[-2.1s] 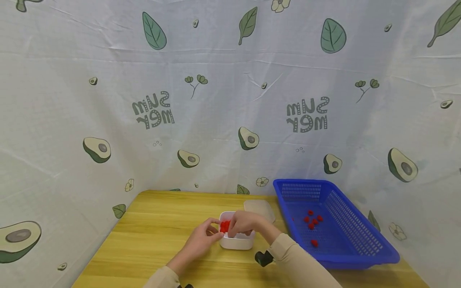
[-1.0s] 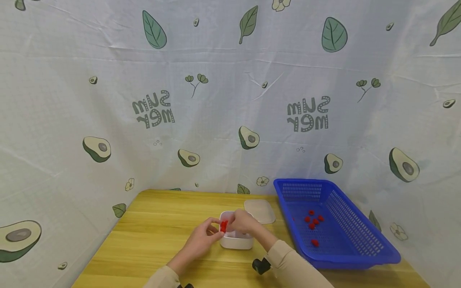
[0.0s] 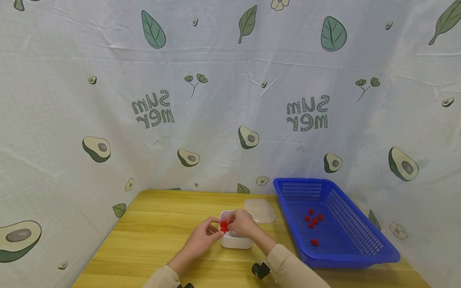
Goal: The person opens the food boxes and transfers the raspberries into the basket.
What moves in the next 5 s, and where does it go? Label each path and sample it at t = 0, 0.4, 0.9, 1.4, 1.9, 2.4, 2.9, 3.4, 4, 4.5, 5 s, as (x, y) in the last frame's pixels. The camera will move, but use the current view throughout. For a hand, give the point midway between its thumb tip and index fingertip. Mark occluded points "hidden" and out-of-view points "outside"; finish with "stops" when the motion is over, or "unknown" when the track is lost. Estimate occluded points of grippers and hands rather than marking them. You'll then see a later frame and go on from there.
red raspberry: hidden hidden hidden hidden (228, 230) (228, 223) (232, 216) (247, 207) (274, 201) (294, 203) (306, 209)
right hand: (237, 229) (236, 231) (236, 231) (236, 231) (236, 229) (236, 224) (241, 216) (257, 207) (285, 203) (305, 204) (317, 211)

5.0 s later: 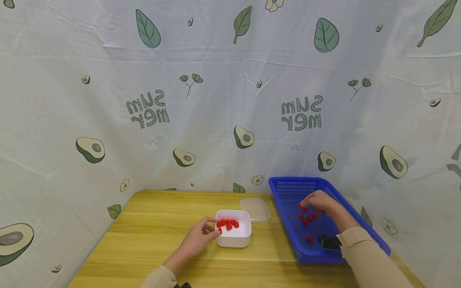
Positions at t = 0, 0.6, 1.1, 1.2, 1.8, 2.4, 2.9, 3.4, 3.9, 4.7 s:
red raspberry: (300, 207) (311, 213) (327, 236) stops
right hand: (312, 208) (326, 213) (327, 212) (322, 213) (291, 203) (271, 202) (256, 207) (244, 211) (237, 217) (231, 226)

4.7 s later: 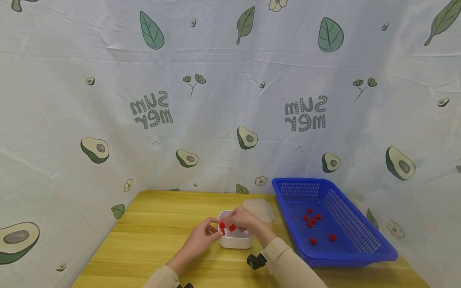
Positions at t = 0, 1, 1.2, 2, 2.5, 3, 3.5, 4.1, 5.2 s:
red raspberry: (223, 232) hidden hidden hidden hidden (227, 223) (237, 215) (256, 206) (293, 201)
right hand: (234, 227) (234, 234) (233, 234) (233, 233) (232, 229) (234, 225) (246, 217) (265, 209) (302, 204)

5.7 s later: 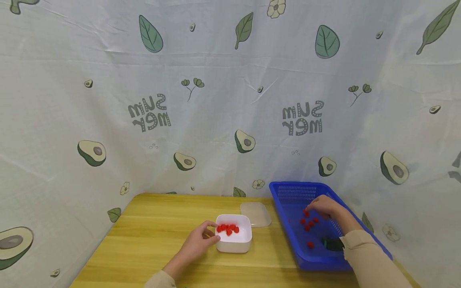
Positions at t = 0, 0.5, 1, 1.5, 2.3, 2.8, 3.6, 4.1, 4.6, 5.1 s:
red raspberry: (306, 210) (315, 218) (319, 223) (324, 229) stops
right hand: (319, 214) (329, 219) (326, 217) (295, 205) (262, 203) (247, 210) (234, 222) (228, 225) (226, 227) (226, 230)

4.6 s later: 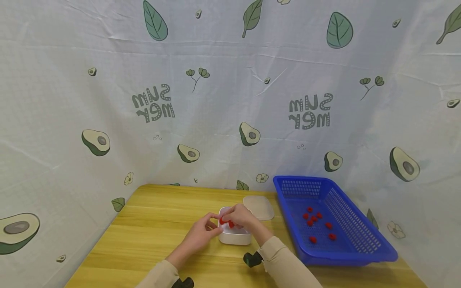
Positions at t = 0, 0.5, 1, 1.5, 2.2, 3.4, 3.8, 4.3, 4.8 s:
red raspberry: (221, 222) (221, 222) (222, 223) (222, 224) (226, 215) (266, 196) (279, 196) (293, 197) (302, 204)
right hand: (229, 221) (229, 224) (230, 225) (231, 224) (235, 216) (276, 198) (288, 197) (305, 199) (313, 207)

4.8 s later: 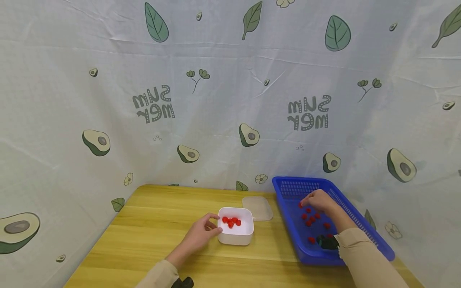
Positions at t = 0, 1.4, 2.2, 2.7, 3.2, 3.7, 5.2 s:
red raspberry: (301, 205) (298, 221) stops
right hand: (312, 207) (287, 198) (261, 203) (251, 209) (241, 215) (242, 220) (242, 224)

